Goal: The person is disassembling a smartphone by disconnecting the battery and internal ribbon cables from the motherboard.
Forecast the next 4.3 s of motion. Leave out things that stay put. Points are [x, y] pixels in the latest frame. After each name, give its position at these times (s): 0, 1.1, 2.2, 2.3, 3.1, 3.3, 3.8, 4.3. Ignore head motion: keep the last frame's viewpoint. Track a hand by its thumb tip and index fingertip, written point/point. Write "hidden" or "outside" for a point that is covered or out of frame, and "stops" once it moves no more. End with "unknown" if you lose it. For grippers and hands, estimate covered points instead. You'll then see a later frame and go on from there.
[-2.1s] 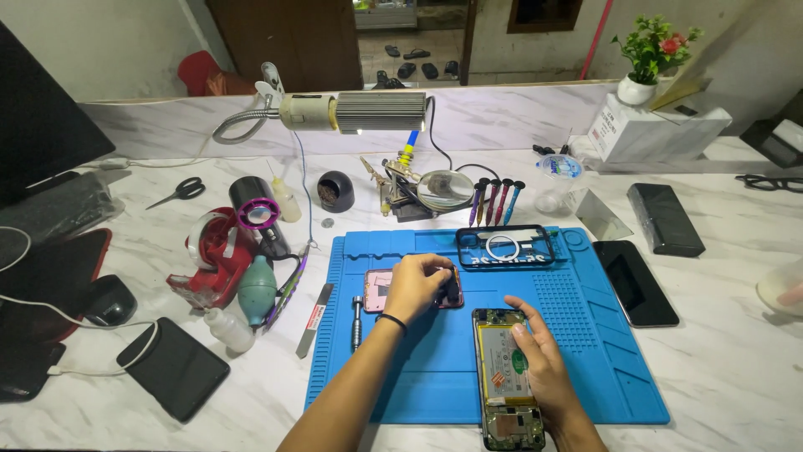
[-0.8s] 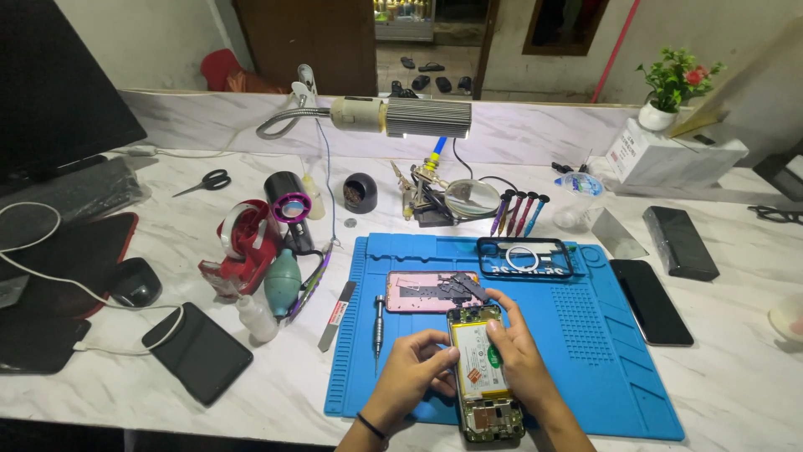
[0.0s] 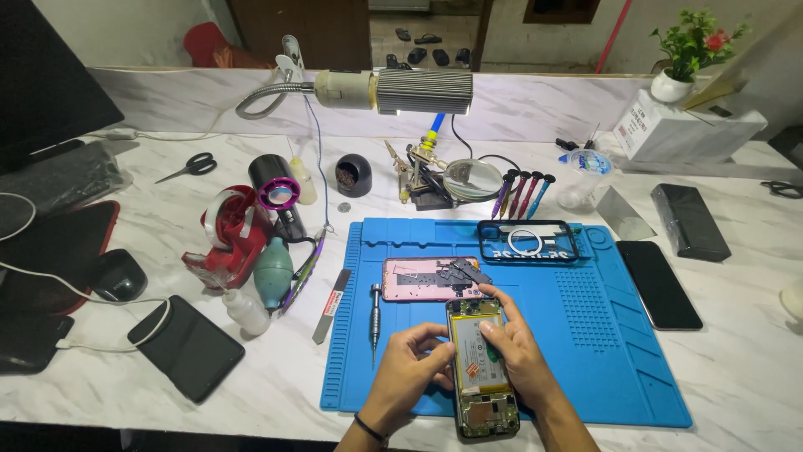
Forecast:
opened smartphone with exposed battery: [482, 368] [484, 370] [484, 378] [484, 378] [484, 380] [481, 368] [458, 308] [471, 319]
left hand: [456, 343]/[462, 338] [453, 331]/[452, 353] [446, 327]/[445, 355] [445, 326]/[446, 354] [454, 340]/[456, 348] [444, 333]/[452, 330] [419, 318]/[419, 306] [414, 313]/[436, 313]
right hand: [483, 323]/[479, 287] [485, 328]/[485, 291] [479, 337]/[473, 299] [480, 335]/[473, 299] [478, 336]/[471, 290] [509, 319]/[479, 286] [489, 337]/[466, 323] [491, 336]/[475, 323]

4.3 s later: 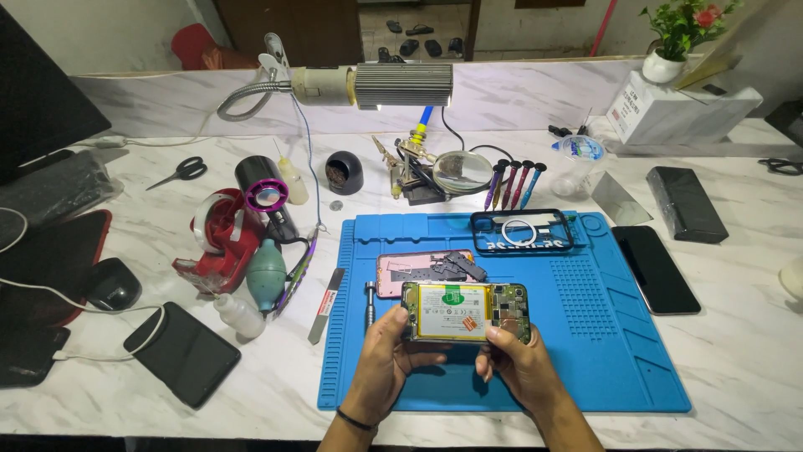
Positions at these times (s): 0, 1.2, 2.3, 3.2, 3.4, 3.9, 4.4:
opened smartphone with exposed battery: [464, 313] [484, 317] stops
left hand: [406, 310]/[429, 308] [422, 319]/[446, 319] [432, 334]/[445, 315] [432, 332]/[443, 309] [429, 338]/[444, 310] [435, 332]/[443, 312] [428, 336]/[444, 312]

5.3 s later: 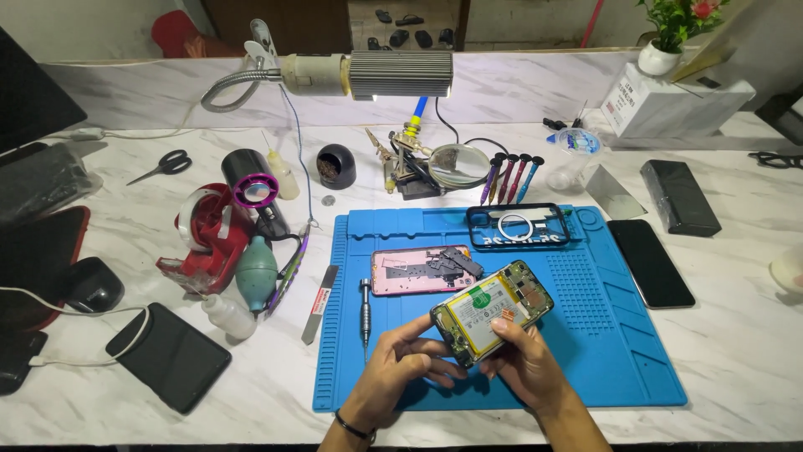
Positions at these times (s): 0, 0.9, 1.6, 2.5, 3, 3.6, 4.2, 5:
opened smartphone with exposed battery: [492, 314] [486, 314] [507, 312] [505, 317] [505, 317] [529, 314] [537, 327] [531, 337]
left hand: [436, 362]/[452, 313] [429, 331]/[438, 312] [397, 341]/[393, 382] [447, 380]/[429, 400] [450, 382]/[434, 398] [448, 323]/[447, 308] [463, 307]/[463, 302] [465, 305]/[459, 308]
right hand: [494, 323]/[479, 308] [475, 331]/[463, 318] [477, 323]/[465, 318] [472, 326]/[459, 318] [472, 327]/[456, 321] [498, 314]/[479, 308] [494, 319]/[473, 318] [486, 324]/[498, 286]

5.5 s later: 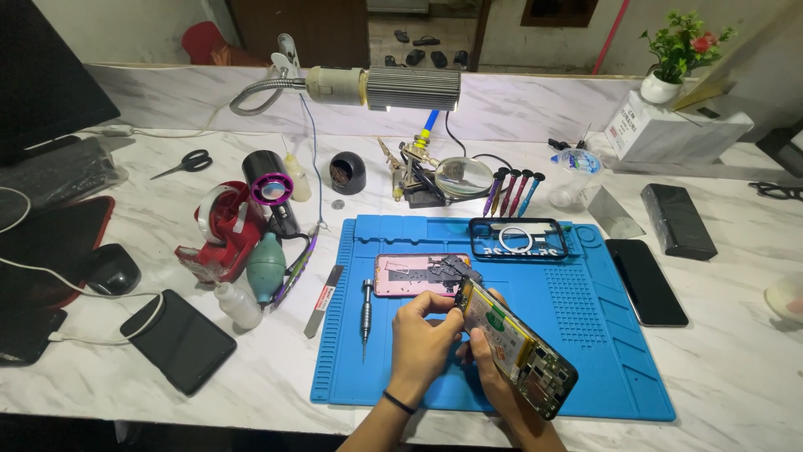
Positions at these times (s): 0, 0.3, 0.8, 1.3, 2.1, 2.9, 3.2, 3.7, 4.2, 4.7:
opened smartphone with exposed battery: [516, 347] [518, 344] [519, 342] [535, 329] [524, 320] [480, 323] [476, 322] [482, 322] [494, 325] [490, 329]
left hand: [456, 313]/[455, 313] [459, 311]/[461, 313] [460, 308]/[465, 311] [463, 309]/[467, 307] [462, 331]/[461, 316] [505, 379]/[484, 395] [506, 383]/[483, 396] [504, 371]/[485, 383] [474, 384]/[428, 298] [468, 374]/[420, 296]

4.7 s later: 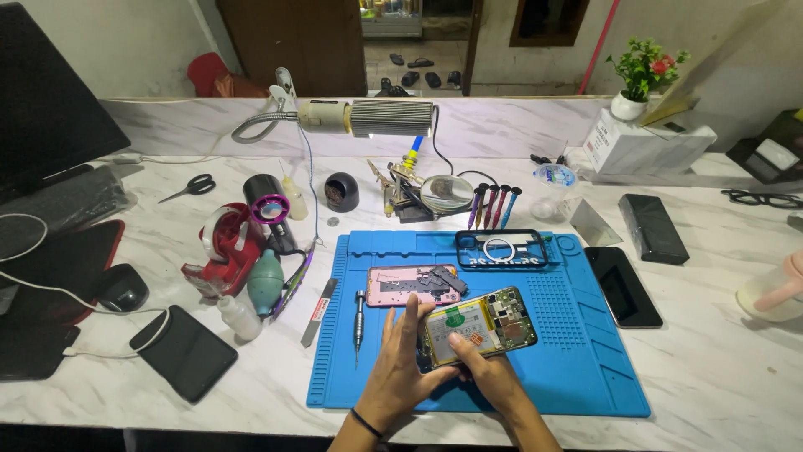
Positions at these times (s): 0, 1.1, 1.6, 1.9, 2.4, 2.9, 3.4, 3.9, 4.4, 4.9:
opened smartphone with exposed battery: [478, 328] [471, 311] [480, 301] [479, 305] [434, 296] [450, 363] [447, 361] [447, 367] [447, 366] [453, 362]
left hand: [459, 370]/[411, 297] [440, 349]/[392, 293] [445, 335]/[452, 342] [457, 326]/[459, 321] [409, 282]/[414, 286] [436, 332]/[445, 332] [404, 304]/[388, 336] [409, 323]/[391, 354] [416, 311]/[402, 329] [435, 320]/[440, 300]
right hand: [451, 336]/[445, 323] [471, 321]/[459, 319] [477, 314]/[461, 314] [475, 318]/[466, 306] [445, 352]/[457, 296] [459, 325]/[450, 319] [452, 323]/[446, 316] [452, 324]/[445, 315] [451, 323]/[444, 317] [457, 318]/[448, 317]

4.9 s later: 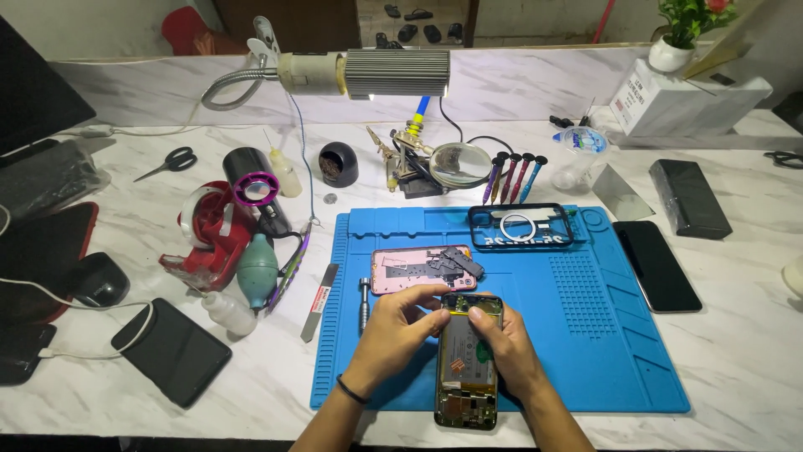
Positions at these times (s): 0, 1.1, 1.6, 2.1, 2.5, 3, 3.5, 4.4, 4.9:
left hand: [448, 315]/[452, 291] [431, 334]/[408, 356] [445, 355]/[420, 370] [455, 373]/[439, 370] [464, 360]/[441, 358] [469, 348]/[445, 347] [443, 315]/[440, 309] [445, 311]/[437, 321] [445, 306]/[439, 308]
right hand: [472, 311]/[461, 308] [462, 309]/[455, 318] [461, 315]/[458, 315] [460, 317]/[460, 318] [457, 312]/[465, 325] [455, 309]/[458, 321] stops

